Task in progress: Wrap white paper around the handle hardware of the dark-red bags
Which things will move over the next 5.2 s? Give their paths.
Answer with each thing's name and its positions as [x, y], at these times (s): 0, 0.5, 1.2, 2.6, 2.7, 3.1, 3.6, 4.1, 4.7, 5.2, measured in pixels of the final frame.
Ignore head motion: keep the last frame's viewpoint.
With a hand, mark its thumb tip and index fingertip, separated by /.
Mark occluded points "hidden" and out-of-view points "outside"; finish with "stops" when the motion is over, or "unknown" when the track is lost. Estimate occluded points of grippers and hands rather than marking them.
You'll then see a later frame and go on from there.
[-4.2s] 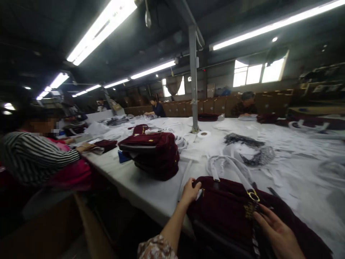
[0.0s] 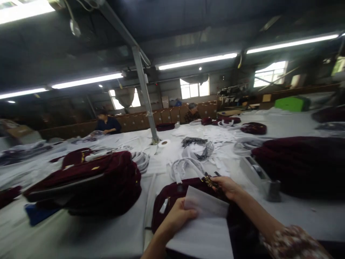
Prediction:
dark-red handbag: [197, 212] [190, 211] [194, 204] stops
white paper sheet: [204, 224] [211, 218] [217, 210] [221, 210] [220, 210] [210, 205] [212, 213] [214, 217] [208, 205] [207, 209]
left hand: [197, 218]/[201, 209] [202, 205]/[204, 203] [203, 184]/[214, 191] [210, 189]/[212, 190] [211, 190]/[213, 191] [215, 191]/[213, 194] [212, 188]/[212, 193] [210, 187]/[210, 192] [209, 192]/[210, 195] [205, 198]/[204, 201]
right hand: [210, 180]/[211, 182] [206, 184]/[207, 185] [209, 188]/[210, 189] [225, 196]/[224, 198] [224, 197]/[221, 197] [222, 206]/[212, 199] [230, 224]/[222, 207] [222, 199]/[223, 206] [205, 186]/[209, 195] [204, 188]/[209, 195]

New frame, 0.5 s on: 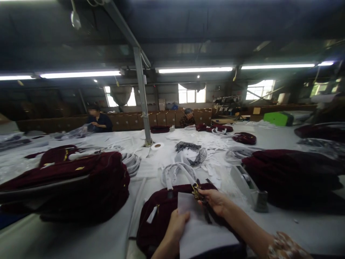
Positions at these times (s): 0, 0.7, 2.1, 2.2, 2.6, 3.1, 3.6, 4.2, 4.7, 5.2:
dark-red handbag: [181, 219] [185, 212] stops
white paper sheet: [201, 227] [207, 219] [210, 219] [210, 219] [200, 213] [202, 222] [203, 226] [197, 212] [196, 217] [198, 222]
left hand: [192, 213]/[194, 211] [194, 191]/[205, 198] [201, 196]/[203, 197] [202, 197]/[203, 198] [206, 198]/[203, 202] [203, 195]/[202, 200] [201, 194]/[201, 199] [200, 199]/[201, 202] [196, 205]/[194, 208] [192, 202]/[193, 201]
right hand: [198, 190]/[199, 192] [200, 195]/[201, 196] [215, 204]/[214, 206] [214, 205]/[211, 204] [211, 214]/[203, 206] [219, 233]/[211, 215] [213, 207]/[213, 214] [196, 193]/[200, 202] [195, 194]/[199, 202] [195, 194]/[197, 203]

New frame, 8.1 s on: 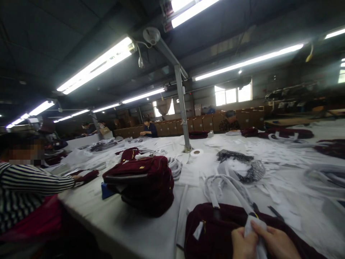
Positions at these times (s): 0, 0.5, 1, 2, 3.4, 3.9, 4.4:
white paper sheet: [257, 236] outside [261, 253] outside outside outside outside
piece of clear tape: hidden hidden outside outside [254, 225] hidden hidden
left hand: [261, 227]/[260, 235] [262, 235]/[262, 236] [261, 235]/[260, 236] [262, 235]/[262, 236] [256, 233]/[260, 241] unknown
right hand: [254, 222]/[258, 237] outside outside outside [255, 224]/[263, 231] unknown

